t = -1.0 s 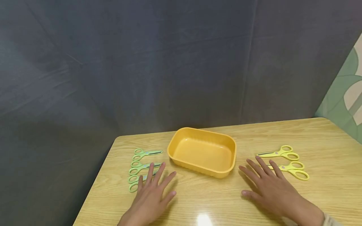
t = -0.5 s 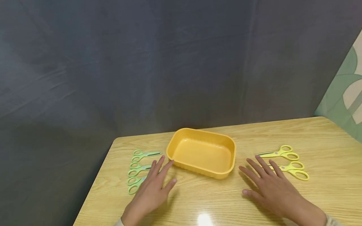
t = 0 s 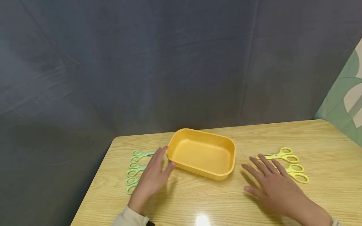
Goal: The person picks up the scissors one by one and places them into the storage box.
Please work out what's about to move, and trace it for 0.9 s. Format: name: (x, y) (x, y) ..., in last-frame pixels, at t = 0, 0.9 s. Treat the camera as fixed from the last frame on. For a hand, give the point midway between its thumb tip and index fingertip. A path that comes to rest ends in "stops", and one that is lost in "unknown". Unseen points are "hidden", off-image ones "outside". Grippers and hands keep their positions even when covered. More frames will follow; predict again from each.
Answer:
right hand: (247, 176) (290, 152)

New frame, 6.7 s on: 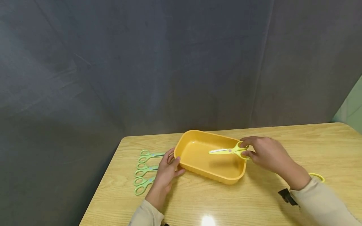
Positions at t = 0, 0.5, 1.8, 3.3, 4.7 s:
yellow scissors: (232, 151) (227, 155) (222, 162) (219, 165) (219, 166)
right hand: (245, 151) (239, 155) (234, 162) (236, 168) (244, 155)

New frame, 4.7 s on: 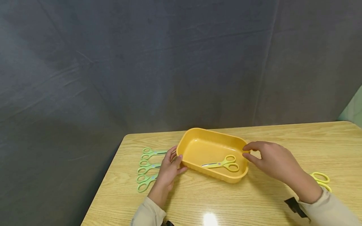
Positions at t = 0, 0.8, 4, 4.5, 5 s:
yellow scissors with printed blade: (315, 178) (315, 178) (315, 178) (301, 171) (299, 167)
right hand: (247, 154) (273, 161) (318, 178) (317, 171) (316, 169)

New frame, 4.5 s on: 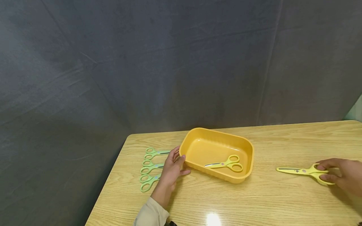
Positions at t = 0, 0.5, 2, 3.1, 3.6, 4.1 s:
yellow scissors with printed blade: (307, 171) (305, 167) (297, 163) (287, 160) (278, 158) hidden
right hand: (323, 172) (322, 169) (310, 166) (301, 163) (292, 161) unknown

